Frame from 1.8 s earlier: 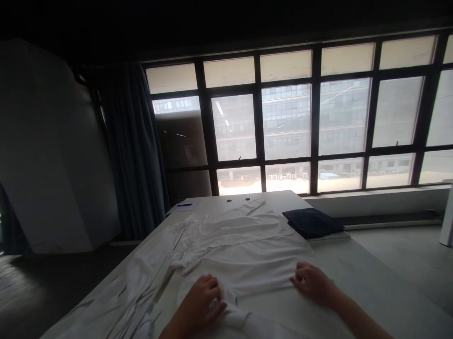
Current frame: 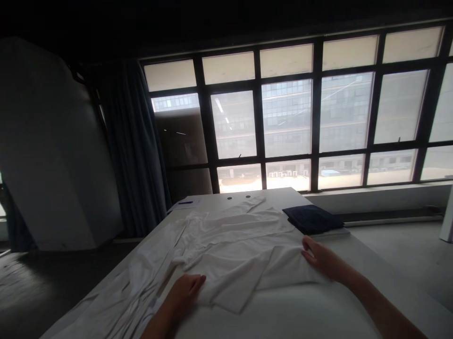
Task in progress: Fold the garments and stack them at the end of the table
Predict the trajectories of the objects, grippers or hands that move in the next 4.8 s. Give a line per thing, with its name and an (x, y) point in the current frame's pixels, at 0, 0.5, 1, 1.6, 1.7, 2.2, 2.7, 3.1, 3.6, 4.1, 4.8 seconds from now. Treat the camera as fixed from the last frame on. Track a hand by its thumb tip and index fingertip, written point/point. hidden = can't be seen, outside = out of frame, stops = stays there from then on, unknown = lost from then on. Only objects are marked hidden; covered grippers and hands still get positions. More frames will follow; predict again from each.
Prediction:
white long-sleeved shirt: (244, 250) (245, 253) (246, 251) (246, 253) (247, 251) (247, 252) (250, 269) (252, 268) (256, 279) (257, 280) (259, 294)
left hand: (207, 278)/(197, 296) (214, 304)/(203, 297) (213, 311)/(202, 301) (208, 278)/(198, 299) (207, 274)/(199, 293) (224, 303)/(224, 272) (223, 305)/(228, 292) (246, 286)/(244, 264) (203, 301)/(202, 277) (252, 319)/(252, 284) outside/(195, 307)
right hand: (304, 253)/(304, 252) (317, 282)/(314, 278) (315, 276)/(310, 270) (332, 258)/(323, 261) (343, 257)/(328, 268) (284, 279)/(283, 260) (286, 303)/(279, 286) (254, 282)/(253, 264) (315, 287)/(313, 267) (261, 331)/(255, 293) (338, 338)/(325, 304)

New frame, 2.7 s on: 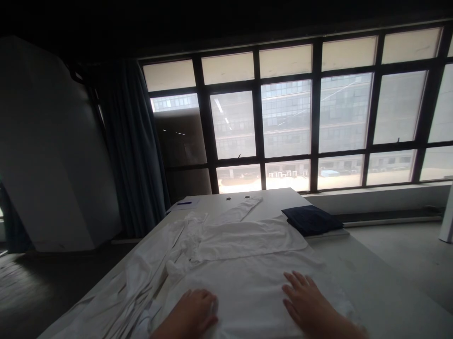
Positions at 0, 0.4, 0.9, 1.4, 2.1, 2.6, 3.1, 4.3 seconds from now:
white long-sleeved shirt: (248, 271) (250, 270) (254, 281) (255, 283) (257, 296) (258, 300) (254, 298) (260, 304)
left hand: (220, 308)/(226, 295) (244, 288)/(242, 266) (200, 304)/(199, 279) (250, 323)/(250, 286) outside/(192, 309) (249, 278)/(252, 261) (214, 264)/(206, 251) (225, 263)/(222, 249)
right hand: (285, 305)/(277, 288) (252, 284)/(251, 265) (313, 289)/(311, 269) (258, 335)/(253, 296) outside/(324, 306) (258, 275)/(249, 270) (289, 259)/(291, 246) (290, 258)/(294, 245)

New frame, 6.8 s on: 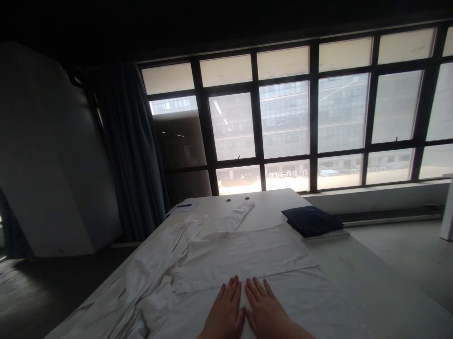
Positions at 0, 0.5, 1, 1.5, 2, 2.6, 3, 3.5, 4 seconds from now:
white long-sleeved shirt: (249, 282) (247, 286) (249, 264) (248, 265) (247, 268) (245, 259) stops
left hand: (243, 311)/(243, 282) (192, 338)/(194, 304) (199, 291)/(201, 271) (238, 294)/(238, 271) (195, 308)/(196, 282) (201, 281)/(199, 265) outside/(235, 330) (234, 291)/(230, 291) outside/(244, 316)
right hand: (246, 314)/(243, 286) (307, 295)/(305, 271) (297, 261)/(294, 248) (244, 295)/(244, 272) (303, 283)/(302, 264) (298, 263)/(297, 250) (300, 264)/(298, 261) (270, 338)/(275, 330) (271, 328)/(266, 317)

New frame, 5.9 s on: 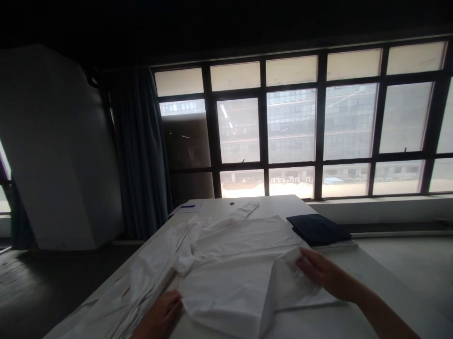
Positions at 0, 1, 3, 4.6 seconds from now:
white long-sleeved shirt: (248, 266) (248, 269) (246, 276) (241, 282)
left hand: (184, 300)/(184, 305) (186, 301)/(186, 297) outside/(229, 306) outside/(232, 303)
right hand: (300, 264)/(294, 252) (241, 309)/(240, 293) unknown

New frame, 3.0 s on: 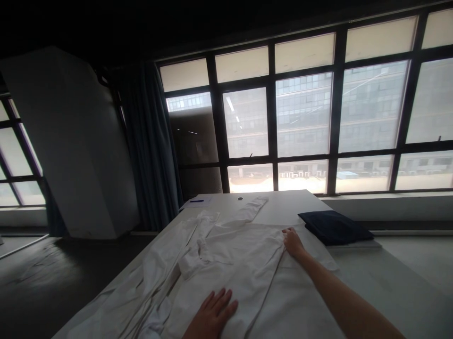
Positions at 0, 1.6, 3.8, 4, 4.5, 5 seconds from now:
white long-sleeved shirt: (256, 275) (251, 280) (270, 293) (271, 292) (272, 288) (268, 287)

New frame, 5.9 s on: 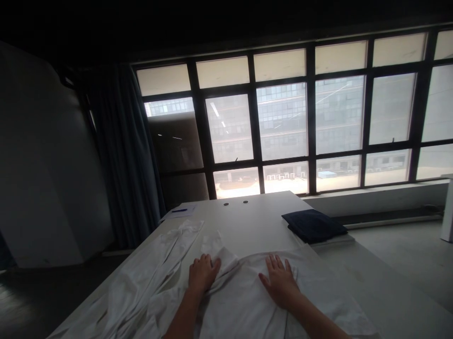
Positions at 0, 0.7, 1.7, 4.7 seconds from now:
white long-sleeved shirt: (253, 298) (254, 298) (258, 298) (274, 291)
left hand: (217, 260)/(211, 261) (205, 253)/(204, 253) (200, 266)/(193, 271) (220, 254)/(217, 253)
right hand: (260, 273)/(266, 258) (260, 274)/(266, 258) (250, 295)/(252, 296) (321, 325)/(321, 323)

